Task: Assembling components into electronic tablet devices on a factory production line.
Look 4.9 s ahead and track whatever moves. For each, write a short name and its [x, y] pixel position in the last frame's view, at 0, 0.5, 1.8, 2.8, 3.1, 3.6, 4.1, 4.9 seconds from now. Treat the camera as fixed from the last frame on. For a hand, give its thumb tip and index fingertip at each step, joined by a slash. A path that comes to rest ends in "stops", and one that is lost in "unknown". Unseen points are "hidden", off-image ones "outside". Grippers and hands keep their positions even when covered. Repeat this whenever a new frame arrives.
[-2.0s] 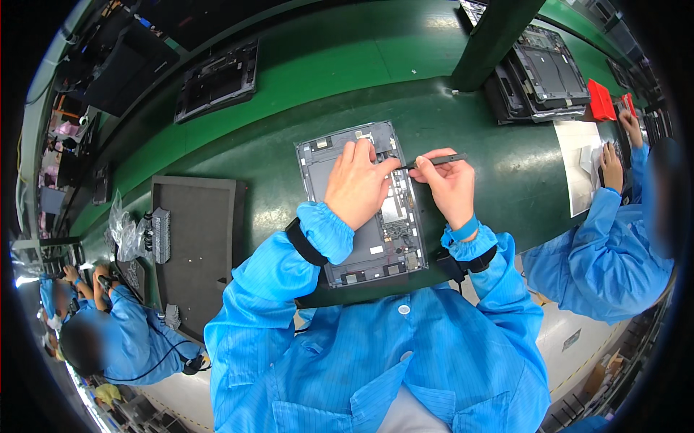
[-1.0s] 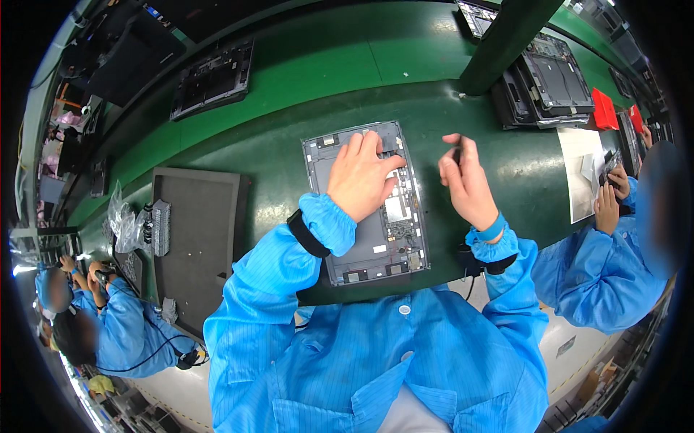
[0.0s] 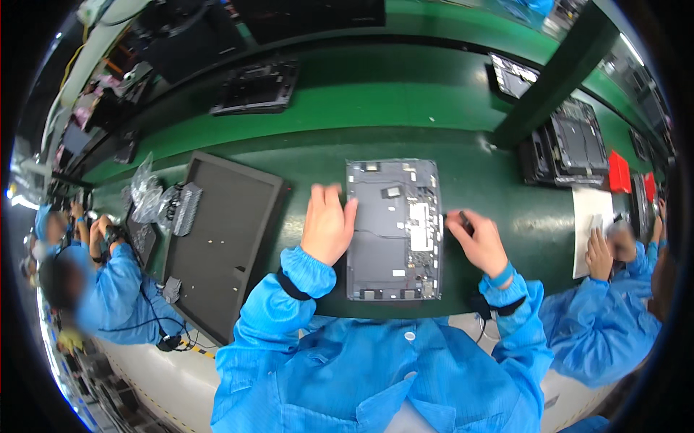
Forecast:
open gray tablet chassis: [394, 229] [384, 154] [333, 75] stops
open gray tablet chassis: [514, 77] [514, 77] [514, 77] [505, 73] [448, 54] [390, 202] [395, 208] [395, 208]
black tweezers: [464, 222] [475, 195] [438, 234] [429, 239] [442, 240] [454, 267] [432, 255] [435, 256]
left hand: [358, 207]/[352, 198] [349, 137]/[352, 137] [238, 106]/[238, 114] [477, 73]/[471, 73] [387, 30]/[386, 28] [371, 127]/[375, 128] [413, 240]/[419, 234] [410, 257]/[412, 253]
right hand: [450, 224]/[449, 217] [465, 190]/[456, 181] [432, 233]/[425, 229] [424, 238]/[420, 230] [432, 236]/[428, 230] [445, 264]/[444, 256] [425, 256]/[423, 244] [426, 259]/[425, 251]

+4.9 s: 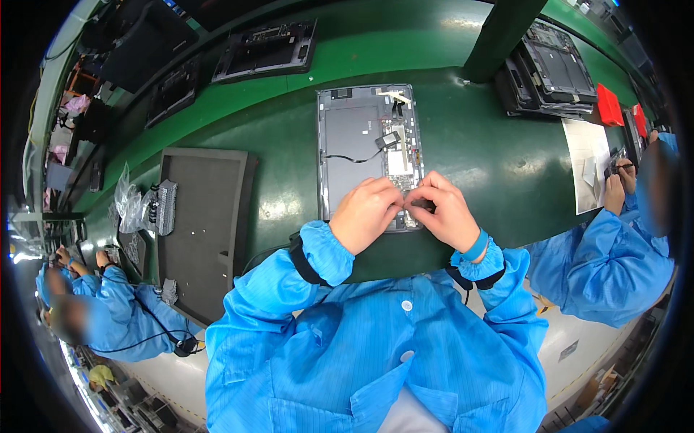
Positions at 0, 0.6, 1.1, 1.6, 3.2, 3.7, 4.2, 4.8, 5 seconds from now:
black tweezers: [423, 204] [420, 207] [433, 205] [459, 186] hidden [458, 186] [453, 184] [448, 181] [459, 180]
left hand: [395, 209]/[396, 203] [387, 225]/[400, 205] [401, 236]/[399, 205] [396, 225]/[408, 201] [397, 233]/[401, 205] [396, 233]/[393, 206] [384, 223]/[380, 195] [310, 223]/[303, 201] [200, 197]/[197, 191]
right hand: [413, 209]/[411, 200] [414, 212]/[411, 201] [419, 200]/[419, 187] [447, 190]/[444, 189] [429, 204]/[419, 194] [419, 210]/[418, 206] [427, 198]/[417, 189] [434, 179]/[434, 186] [445, 174]/[439, 180]

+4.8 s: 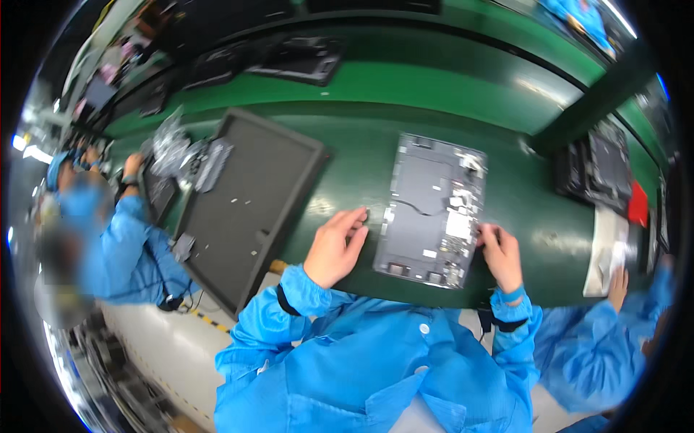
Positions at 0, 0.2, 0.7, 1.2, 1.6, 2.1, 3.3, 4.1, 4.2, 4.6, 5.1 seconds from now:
black tweezers: [488, 233] [496, 235] [493, 234] [493, 235] [493, 235] [494, 234] [501, 201] [510, 202] [506, 206] [495, 198] [492, 196]
small dark electronic component: hidden hidden hidden hidden hidden [219, 133] [387, 130] [458, 149] [458, 148] [462, 183] [461, 188]
left hand: [360, 233]/[360, 211] [255, 171]/[253, 164] [220, 151]/[218, 148] [221, 143]/[218, 136] [218, 146]/[213, 138] [224, 143]/[219, 132] [382, 131]/[387, 120] [460, 159]/[465, 147] [459, 158]/[464, 146] [460, 179]/[462, 174] [457, 194]/[458, 188]
right hand: [478, 227]/[474, 233] [486, 225]/[479, 230] [482, 226]/[476, 230] [483, 227]/[476, 231] [482, 226]/[476, 231] [483, 225]/[476, 229] [491, 195]/[490, 190] [511, 186]/[496, 189] [516, 192]/[498, 197] [493, 193]/[488, 190] [487, 190]/[482, 189]

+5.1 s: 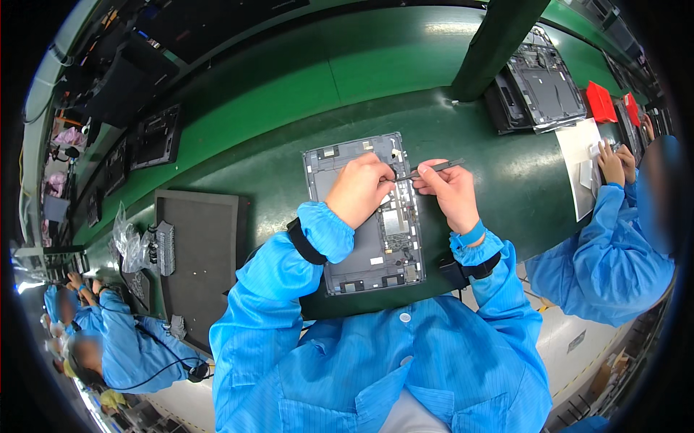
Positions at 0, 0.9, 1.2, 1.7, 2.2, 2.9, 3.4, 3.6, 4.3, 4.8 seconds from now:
black tweezers: [430, 170] [439, 171] [438, 171] [438, 171] [438, 170] [439, 173] [439, 172] [463, 168] [411, 181] [442, 190]
left hand: [389, 183]/[389, 177] [390, 184]/[390, 175] [390, 184]/[390, 175] [390, 183]/[390, 175] [390, 185]/[403, 174] [390, 184]/[402, 175] [391, 184]/[402, 174] [391, 184]/[402, 175] [393, 184]/[403, 175] [336, 176]/[335, 166]
right hand: [421, 167]/[417, 166] [425, 169]/[425, 167] [424, 169]/[424, 168] [423, 170]/[424, 168] [422, 168]/[424, 167] [424, 170]/[426, 168] [427, 169]/[427, 166] [449, 167]/[446, 158] [423, 185]/[418, 182] [439, 193]/[437, 185]

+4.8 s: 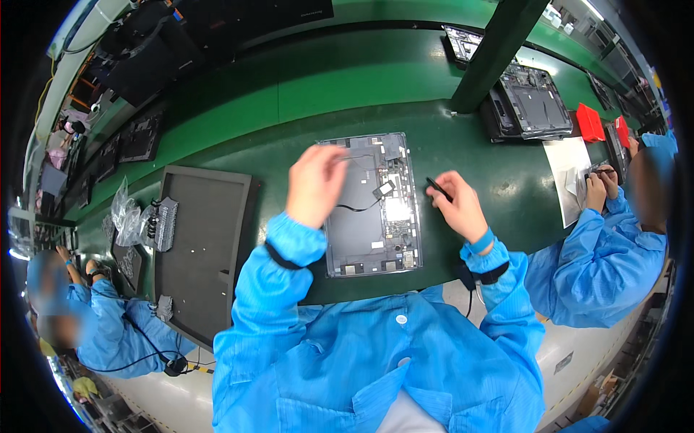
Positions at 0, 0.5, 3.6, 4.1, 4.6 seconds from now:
open gray tablet chassis: [370, 205] [358, 157] [249, 82] stops
black tweezers: [439, 189] [421, 178] [335, 199] stops
left hand: [346, 167]/[345, 158] [319, 132]/[325, 132] [329, 179]/[338, 184] [327, 177]/[336, 181] [332, 175]/[342, 180]
right hand: [436, 192]/[435, 185] [419, 180]/[422, 171] unknown

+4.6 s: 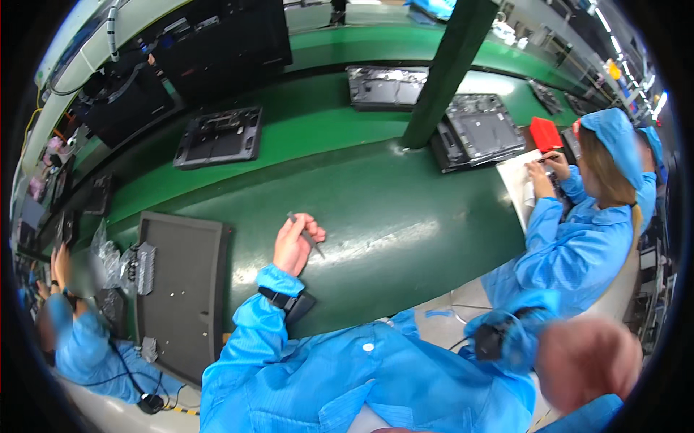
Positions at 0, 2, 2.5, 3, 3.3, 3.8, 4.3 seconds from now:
black tweezers: [306, 234] hidden hidden hidden hidden hidden [559, 301]
right hand: [594, 387]/[588, 389] [594, 313]/[597, 297] [620, 354]/[632, 332] unknown

